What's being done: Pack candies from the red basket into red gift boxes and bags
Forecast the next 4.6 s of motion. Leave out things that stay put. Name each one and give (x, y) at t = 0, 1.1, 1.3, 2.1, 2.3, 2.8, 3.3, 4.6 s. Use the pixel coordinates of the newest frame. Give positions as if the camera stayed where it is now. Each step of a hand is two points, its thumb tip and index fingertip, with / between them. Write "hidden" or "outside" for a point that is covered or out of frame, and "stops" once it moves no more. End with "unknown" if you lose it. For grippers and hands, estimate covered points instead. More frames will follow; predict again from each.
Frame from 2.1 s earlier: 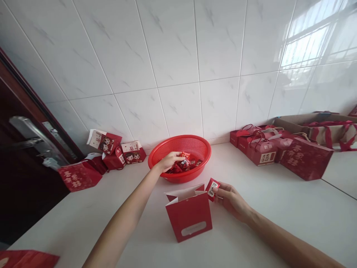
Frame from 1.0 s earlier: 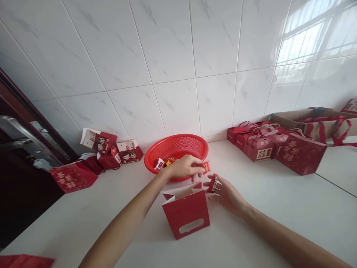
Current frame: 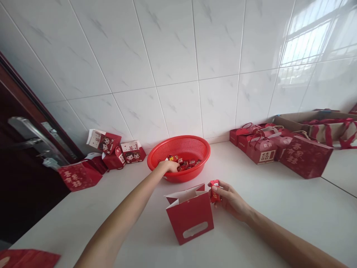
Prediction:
left hand: (176, 178)/(180, 173) (181, 157)/(186, 153) (181, 157)/(186, 150) unknown

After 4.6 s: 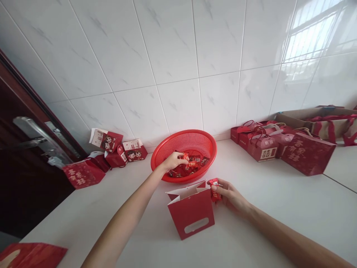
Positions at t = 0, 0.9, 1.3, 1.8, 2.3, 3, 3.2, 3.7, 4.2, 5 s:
bunch of red wrapped candies: (214, 189) (214, 189) (215, 189) (217, 183) (219, 183) (223, 183) (223, 180) (223, 182) (221, 181) (220, 181)
small red wrapped candy: (184, 157) (184, 157) (185, 160) (196, 156) (200, 156) (217, 169) (214, 173) (217, 179) hidden hidden
left hand: (189, 163)/(188, 162) (192, 162)/(192, 156) (192, 154)/(188, 161) (204, 150)/(199, 157) (207, 154)/(200, 162) (223, 168)/(227, 165) (221, 164)/(222, 159) (227, 169)/(227, 163) (180, 161)/(182, 162) (187, 159)/(182, 157)
right hand: (211, 185)/(209, 188) (212, 182)/(209, 185) (213, 182)/(209, 185) (216, 178)/(212, 180) (218, 178)/(213, 178) (221, 176)/(215, 174) (222, 174)/(216, 171) (221, 175)/(218, 176) (220, 177)/(216, 177) (219, 178)/(216, 178)

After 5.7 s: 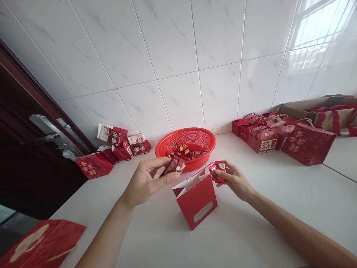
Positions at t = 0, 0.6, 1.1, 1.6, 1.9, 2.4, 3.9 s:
red gift bag with window: (196, 199) (196, 197) (195, 186) (195, 188) (184, 180) (185, 180) (188, 179)
bunch of red wrapped candies: (218, 172) (218, 173) (222, 165) (206, 141) (180, 152) (175, 149) hidden
dark red wrapped candy: (174, 165) (181, 174) (181, 161) hidden hidden hidden hidden
left hand: (180, 173)/(179, 173) (184, 177)/(188, 178) (181, 165)/(189, 162) (184, 174)/(185, 163) (176, 174)/(177, 159) (174, 170)/(175, 156) (177, 170)/(177, 155)
right hand: (215, 170)/(214, 170) (214, 171)/(215, 172) (220, 162)/(219, 161) (200, 147)/(203, 140) (177, 163)/(176, 154) (164, 157)/(175, 153) (184, 166)/(174, 175)

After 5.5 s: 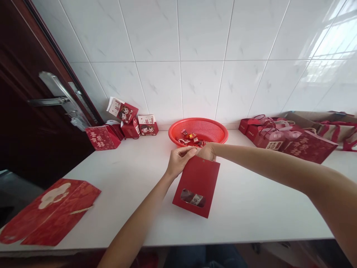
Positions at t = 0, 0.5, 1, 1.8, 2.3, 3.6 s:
red gift bag with window: (196, 184) (193, 184) (200, 171) (201, 170) (206, 170) (209, 171)
left hand: (198, 150)/(198, 149) (197, 150)/(196, 148) (192, 147)/(191, 142) (195, 153)/(194, 145) (199, 157)/(196, 147) (200, 160)/(199, 161)

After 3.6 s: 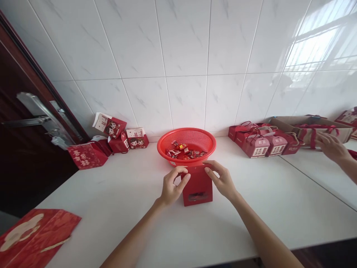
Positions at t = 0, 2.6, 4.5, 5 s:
red and white cartoon couple gift box: (137, 138) (137, 138) (145, 139) (148, 145)
left hand: (188, 175)/(187, 175) (235, 222)/(239, 226) (137, 126)/(137, 128) (139, 124)/(135, 124)
right hand: (206, 167)/(201, 164) (209, 191)/(200, 191) unknown

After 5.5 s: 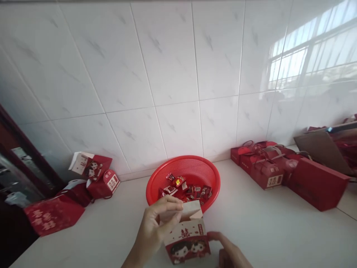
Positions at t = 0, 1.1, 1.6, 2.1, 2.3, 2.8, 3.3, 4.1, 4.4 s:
red and white cartoon couple gift box: (186, 235) (200, 246) (201, 247) (204, 246) (202, 246) (201, 250) stops
left hand: (182, 213)/(185, 212) (198, 233)/(201, 214) (202, 248)/(202, 213) (196, 225)/(201, 208) (195, 225)/(201, 209) (181, 206)/(188, 198) (174, 218)/(180, 193) (183, 188)/(187, 171) (182, 186)/(184, 167)
right hand: outside/(204, 237) (213, 261)/(208, 233) (212, 227)/(214, 215) (206, 221)/(199, 209) (204, 207)/(202, 200) (196, 178)/(196, 179) (196, 187)/(195, 185) (197, 184)/(195, 180) (197, 184)/(195, 180)

